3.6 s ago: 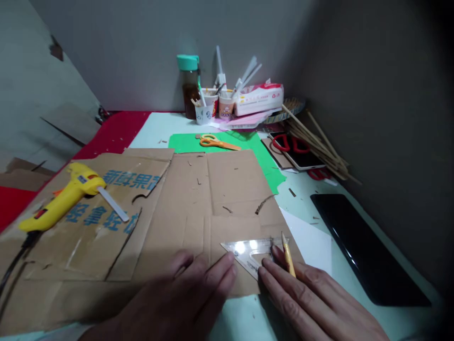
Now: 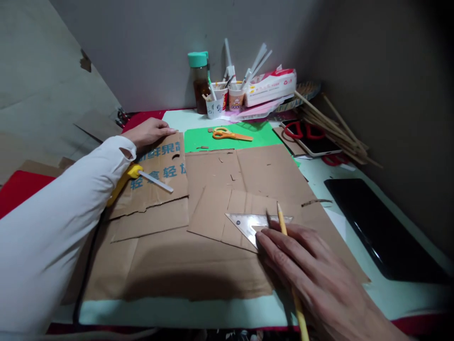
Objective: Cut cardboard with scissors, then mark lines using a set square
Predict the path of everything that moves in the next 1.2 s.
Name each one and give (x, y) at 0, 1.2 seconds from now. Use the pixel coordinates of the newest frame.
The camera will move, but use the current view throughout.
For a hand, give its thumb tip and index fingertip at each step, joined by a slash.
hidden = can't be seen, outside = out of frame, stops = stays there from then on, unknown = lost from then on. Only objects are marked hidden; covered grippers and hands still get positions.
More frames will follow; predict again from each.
clear plastic set square: (253, 228) (249, 251)
small plain cardboard piece: (234, 218) (251, 235)
large plain cardboard sheet: (213, 199) (214, 210)
left hand: (177, 133)/(168, 139) (208, 321)/(235, 287)
right hand: (290, 267)/(256, 238) (288, 298)/(258, 268)

